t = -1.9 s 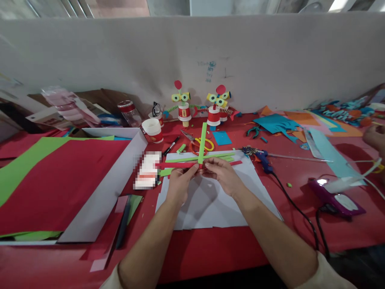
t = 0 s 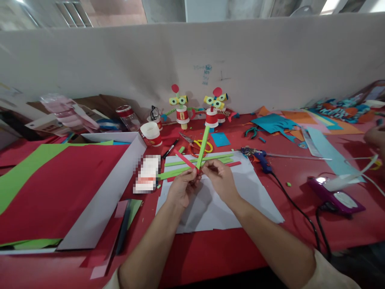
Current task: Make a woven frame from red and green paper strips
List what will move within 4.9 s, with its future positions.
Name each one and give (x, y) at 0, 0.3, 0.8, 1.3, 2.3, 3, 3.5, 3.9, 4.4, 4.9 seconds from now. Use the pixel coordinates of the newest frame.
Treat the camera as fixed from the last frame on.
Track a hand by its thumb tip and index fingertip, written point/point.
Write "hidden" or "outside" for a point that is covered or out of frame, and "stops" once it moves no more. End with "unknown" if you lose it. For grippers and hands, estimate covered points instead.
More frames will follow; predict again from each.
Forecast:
right hand: (203, 167)/(204, 168) (209, 161)/(212, 172) (198, 169)/(200, 171) (200, 168)/(204, 168) (201, 169)/(203, 167) (200, 171)/(199, 171) (200, 170)/(200, 167) (199, 169)/(204, 166) (198, 168)/(197, 167) (199, 167)/(198, 166)

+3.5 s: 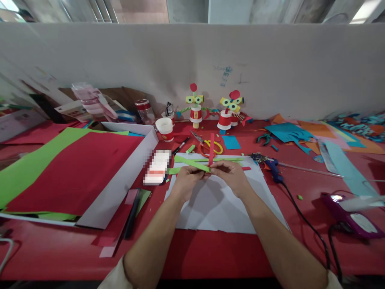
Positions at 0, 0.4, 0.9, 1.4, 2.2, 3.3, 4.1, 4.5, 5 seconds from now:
left hand: (208, 172)/(210, 170) (210, 169)/(210, 170) (211, 168)/(209, 168) (210, 167)/(208, 168) (209, 169)/(198, 164) (214, 171)/(211, 168) (206, 171)/(201, 169) (209, 170)/(201, 163) (208, 168)/(203, 166)

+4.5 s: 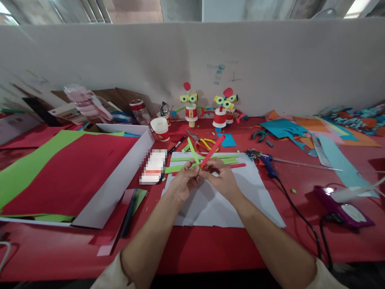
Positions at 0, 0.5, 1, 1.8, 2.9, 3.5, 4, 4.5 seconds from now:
left hand: (203, 167)/(196, 161) (202, 165)/(198, 163) (200, 163)/(197, 165) (202, 165)/(199, 165) (202, 167)/(203, 166) (205, 164)/(202, 163) (205, 164)/(200, 165) (203, 165)/(198, 166)
right hand: (201, 171)/(201, 168) (200, 170)/(200, 168) (202, 167)/(203, 169) (204, 167)/(203, 165) (204, 166)/(204, 164) (205, 165)/(206, 165) (208, 163)/(208, 164) (201, 168)/(202, 169)

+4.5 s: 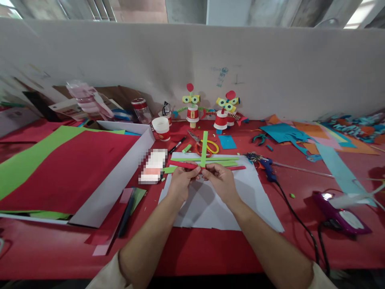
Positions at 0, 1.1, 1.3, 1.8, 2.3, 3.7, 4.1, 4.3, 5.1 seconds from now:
interfolded red and green paper strips: (203, 165) (206, 164) (206, 165) (205, 164) (206, 164) (202, 166) (205, 165) (205, 164) (211, 161)
left hand: (204, 167)/(198, 167) (205, 169)/(203, 169) (207, 170)/(206, 167) (204, 169)/(202, 169) (205, 168)/(205, 166) (202, 166)/(199, 165) (205, 167)/(204, 163) (208, 168)/(206, 164) (179, 167)/(167, 156)
right hand: (202, 170)/(202, 170) (206, 168)/(209, 169) (206, 168)/(210, 169) (205, 169)/(209, 170) (206, 167)/(208, 168) (204, 169)/(204, 170) (208, 166)/(210, 169) (208, 167)/(210, 168) (212, 164)/(215, 166)

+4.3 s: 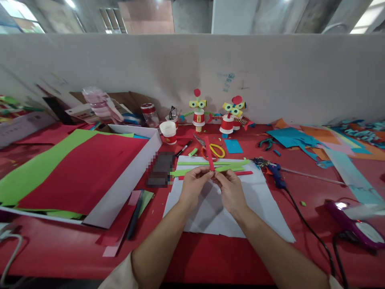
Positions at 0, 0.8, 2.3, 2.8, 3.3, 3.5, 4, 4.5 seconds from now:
interfolded red and green paper strips: (212, 169) (218, 166) (208, 170) (209, 170) (210, 166) (205, 161) (214, 172) (215, 171)
left hand: (215, 173)/(214, 169) (186, 171)/(174, 160) (210, 172)/(209, 169) (211, 172)/(211, 172) (212, 167)/(207, 167) (205, 164)/(200, 161) (216, 176)/(213, 176) (215, 173)/(214, 177)

